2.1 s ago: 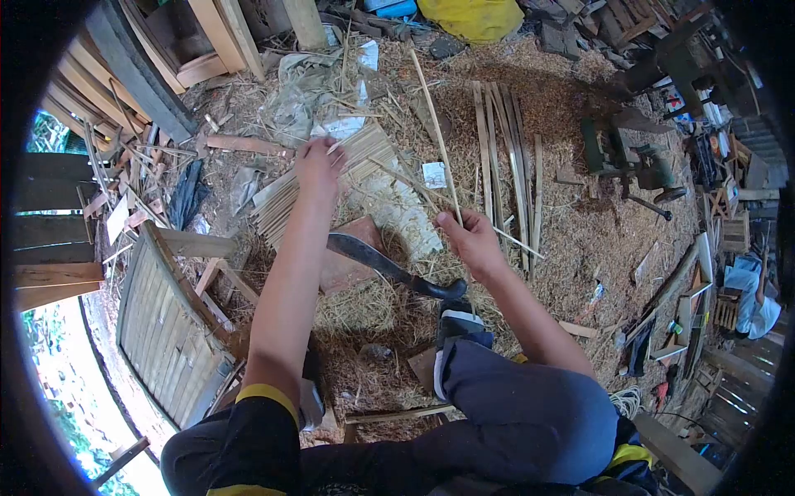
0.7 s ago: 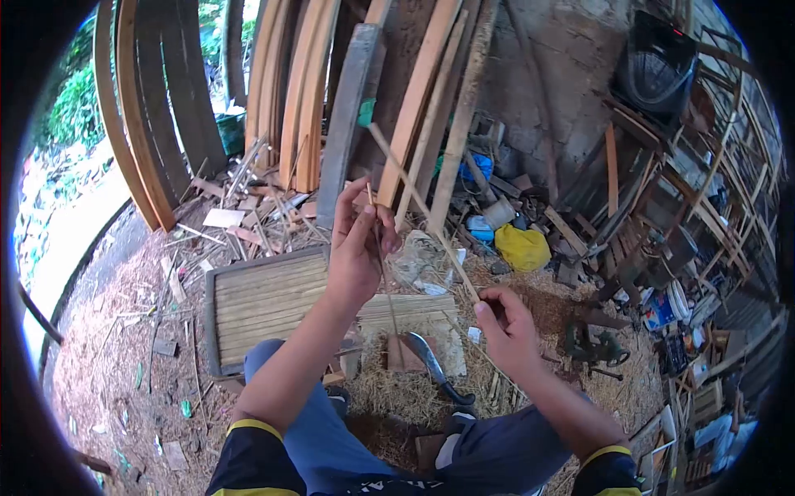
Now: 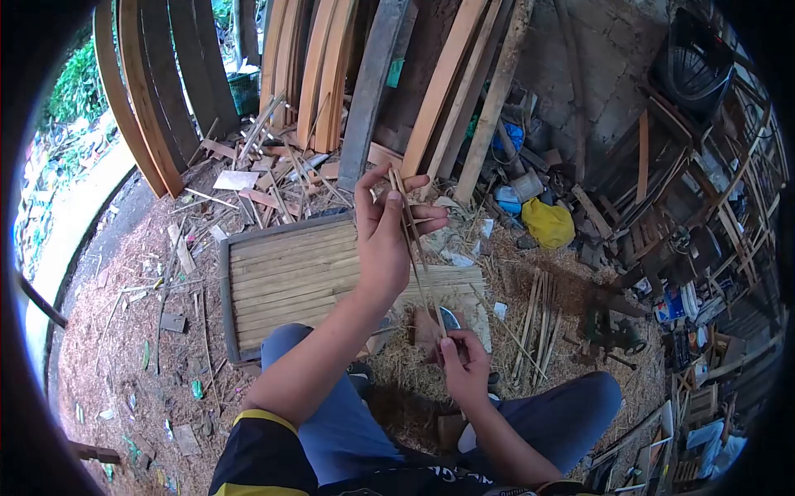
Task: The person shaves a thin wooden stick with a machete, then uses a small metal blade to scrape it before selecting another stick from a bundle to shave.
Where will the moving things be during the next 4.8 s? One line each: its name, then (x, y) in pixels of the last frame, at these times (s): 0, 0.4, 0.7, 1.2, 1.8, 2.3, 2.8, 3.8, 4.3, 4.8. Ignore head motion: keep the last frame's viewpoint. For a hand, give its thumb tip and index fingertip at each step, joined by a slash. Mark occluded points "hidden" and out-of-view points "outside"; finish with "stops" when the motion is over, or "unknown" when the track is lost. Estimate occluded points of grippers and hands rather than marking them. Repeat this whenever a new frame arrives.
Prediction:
thin flat wooden stick: (420, 263) (426, 284) (426, 296) (404, 287) (398, 285) (397, 281) (395, 278) (431, 266) (455, 262) (464, 264)
thin narrow wooden stick: (414, 267) (423, 284) (422, 296) (403, 288) (397, 286) (396, 283) (395, 279) (430, 267) (454, 264) (462, 267)
left hand: (394, 191)/(393, 169) (404, 198)/(400, 172) (397, 201)/(391, 175) (326, 174)/(312, 154) (306, 172)/(290, 153) (303, 177)/(284, 162) (303, 182)/(288, 164) (345, 189)/(330, 180) (358, 191)/(348, 185) (363, 198)/(353, 195)
right hand: (445, 341)/(443, 337) (441, 343)/(443, 341) (441, 346)/(438, 340) (463, 342)/(446, 339) (455, 353)/(448, 338) (459, 351)/(456, 334) (464, 346)/(460, 334) (504, 336)/(503, 327) (534, 328)/(533, 320) (541, 322)/(542, 315)

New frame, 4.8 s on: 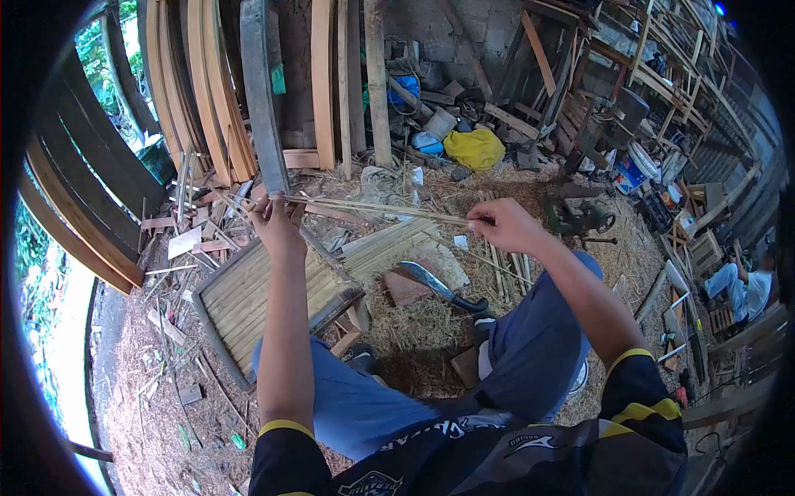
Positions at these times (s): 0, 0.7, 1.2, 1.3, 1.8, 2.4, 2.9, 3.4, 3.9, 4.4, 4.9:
machete with black handle: (441, 288) (441, 288) (441, 288) (441, 288) (441, 288) (440, 279) (438, 257) (422, 263) (425, 266) (421, 263) (440, 235)
thin flat wooden stick: (379, 207) (377, 238) (443, 238) (451, 244) (449, 237) (406, 266) (403, 287) (404, 286) (405, 284) (407, 284) (421, 273)
thin narrow wooden stick: (379, 211) (374, 242) (443, 239) (451, 245) (449, 237) (407, 266) (405, 288) (405, 286) (407, 285) (408, 285) (423, 273)
left hand: (277, 195)/(269, 197) (446, 232)/(438, 224) (477, 230)/(467, 231) (474, 236)/(465, 237) (457, 232)/(452, 235) (408, 267)/(404, 271) (409, 283)/(407, 296) (410, 281)/(409, 297) (411, 279)/(406, 292) (412, 282)/(408, 293) (423, 274)/(419, 277)
right hand: (472, 225)/(472, 220) (484, 221)/(481, 217) (516, 199)/(512, 192) (529, 187)/(525, 180) (484, 270)/(483, 266) (467, 296)/(471, 290) (458, 277)/(463, 283) (445, 275)/(451, 283) (448, 279)/(453, 288) (442, 276)/(452, 283) (441, 257)/(447, 261)

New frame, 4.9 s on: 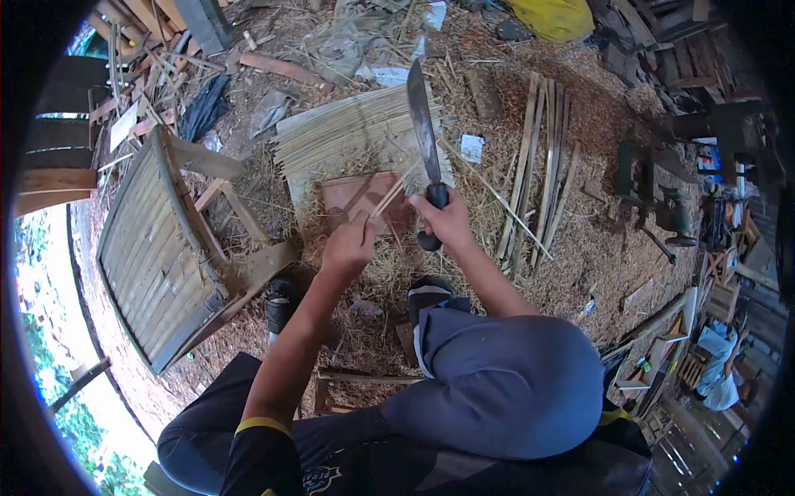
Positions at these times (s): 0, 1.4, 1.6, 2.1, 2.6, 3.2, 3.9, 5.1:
machete with black handle: (427, 151) (553, 162) (543, 146) (463, 113) (532, 139) (686, 290) (458, 448) (451, 458)
thin flat wooden stick: (371, 217) (228, 96) (281, 100) (352, 159) (419, 164) (495, 383) (567, 436) (568, 435)
thin narrow wooden stick: (375, 217) (477, 141) (471, 124) (402, 128) hidden hidden hidden hidden
left hand: (371, 223)/(368, 219) (248, 115)/(257, 109) (279, 129)/(285, 123) (343, 172)/(342, 177) (414, 171)/(417, 178) (478, 403)/(467, 399) (491, 479)/(499, 469) (501, 476)/(504, 468)
right hand: (413, 199)/(424, 202) (525, 149)/(529, 159) (508, 133)/(517, 142) (436, 113)/(443, 118) (522, 173)/(511, 182) (571, 373)/(589, 355) (552, 433)/(575, 436) (557, 430)/(574, 429)

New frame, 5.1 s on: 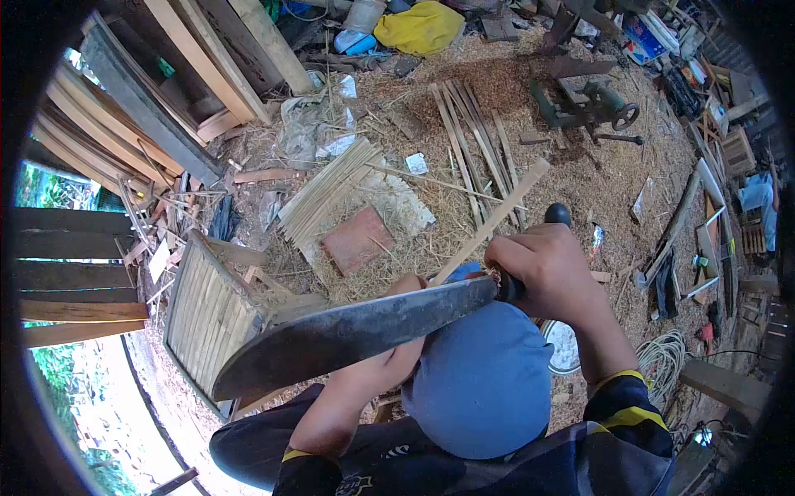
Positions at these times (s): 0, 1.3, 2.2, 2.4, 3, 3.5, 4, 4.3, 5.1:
machete with black handle: (391, 320) (394, 301) (398, 301) (398, 302) (424, 322) (409, 292) (411, 293) (409, 295) (422, 294)
thin flat wooden stick: (466, 252) (459, 228) (463, 233) (463, 233) (480, 260) (469, 220) (480, 227) (479, 230) (491, 236)
left hand: (423, 311)/(424, 303) (430, 300)/(433, 281) (431, 297)/(436, 294) (432, 298)/(437, 289) (439, 326)/(450, 318) (450, 274)/(453, 269) (449, 295)/(457, 283) (450, 296)/(457, 281) (453, 300)/(464, 278)
right hand: (500, 280)/(506, 264) (504, 287)/(505, 263) (510, 284)/(513, 261) (508, 284)/(513, 262) (525, 270)/(533, 261) (524, 290)/(522, 262) (522, 285)/(527, 259) (521, 283)/(523, 258) (529, 276)/(537, 260)

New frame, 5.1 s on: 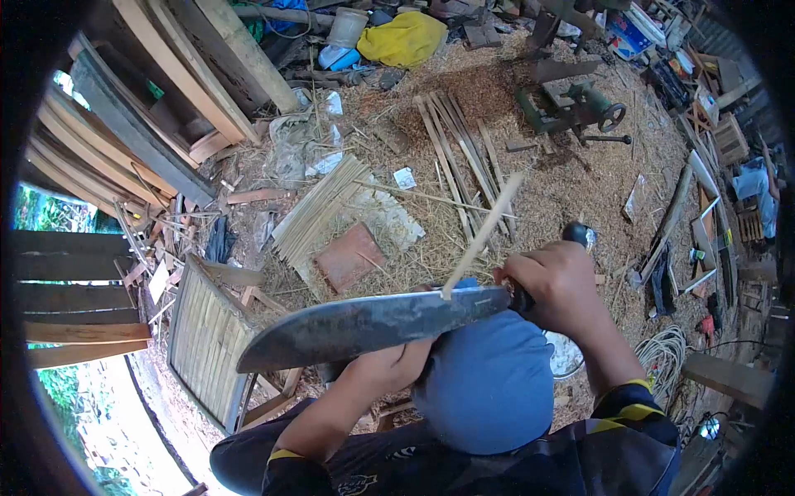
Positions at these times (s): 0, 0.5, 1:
machete with black handle: (404, 317) (382, 322) (379, 324)
thin flat wooden stick: (467, 260) (448, 251) (445, 254)
left hand: (432, 324)/(442, 302) (420, 316)/(429, 307) (417, 327)/(425, 317)
right hand: (508, 295)/(515, 280) (492, 309)/(491, 284) (485, 309)/(484, 285)

